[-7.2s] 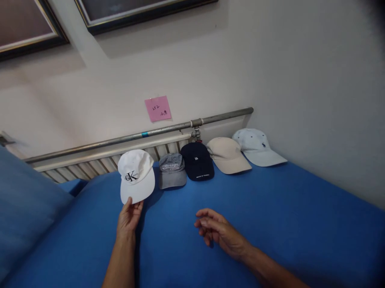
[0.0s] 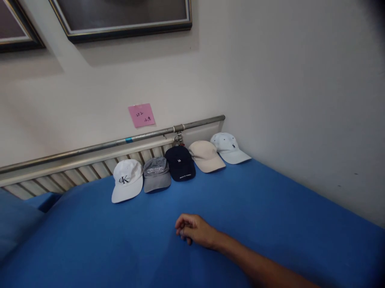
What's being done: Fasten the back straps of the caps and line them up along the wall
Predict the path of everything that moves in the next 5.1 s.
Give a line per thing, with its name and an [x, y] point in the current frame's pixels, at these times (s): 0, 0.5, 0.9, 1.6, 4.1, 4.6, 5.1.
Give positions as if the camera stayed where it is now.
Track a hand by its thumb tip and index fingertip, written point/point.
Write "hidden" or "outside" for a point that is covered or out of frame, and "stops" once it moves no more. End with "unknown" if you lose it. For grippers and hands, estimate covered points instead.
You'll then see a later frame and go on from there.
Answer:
pale blue-white cap with small polo logo: [229, 148] [229, 148] [229, 148] [229, 148] hidden [196, 173] [192, 187]
right hand: [182, 234]/[177, 230] [186, 240]/[179, 234] [198, 234]/[192, 229] [194, 207]/[191, 204] unknown

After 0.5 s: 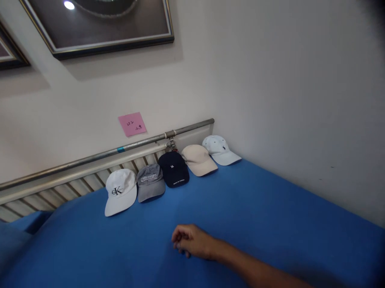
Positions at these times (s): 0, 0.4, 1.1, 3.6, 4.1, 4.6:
pale blue-white cap with small polo logo: [220, 150] [220, 150] [220, 150] hidden [187, 178] [184, 193]
right hand: [179, 248]/[173, 243] [191, 241]/[186, 236] [188, 213]/[184, 210] unknown

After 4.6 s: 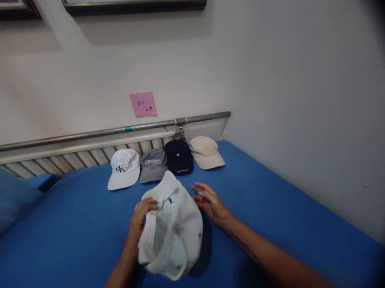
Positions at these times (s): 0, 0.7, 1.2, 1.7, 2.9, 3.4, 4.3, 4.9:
pale blue-white cap with small polo logo: [188, 182] [176, 213] [177, 208] [178, 209] [179, 212] [182, 215] [155, 230] outside
right hand: [198, 193]/[194, 185] [195, 214]/[190, 213] [194, 223]/[184, 218] [188, 221]/[184, 223] [188, 219]/[181, 222] [198, 205]/[195, 206] [217, 181]/[215, 184] [205, 190]/[204, 189]

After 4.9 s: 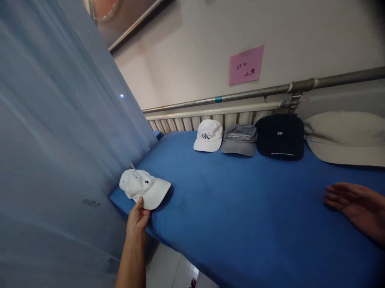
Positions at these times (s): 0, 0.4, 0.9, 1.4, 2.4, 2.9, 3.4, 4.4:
white cap with black CK logo: [209, 135] [209, 135] [209, 135] [210, 135] [292, 188] [288, 196] [307, 191] [298, 197]
right hand: [339, 186]/[338, 184] [332, 187]/[331, 184] [335, 186]/[332, 185] [324, 178]/[318, 180] unknown

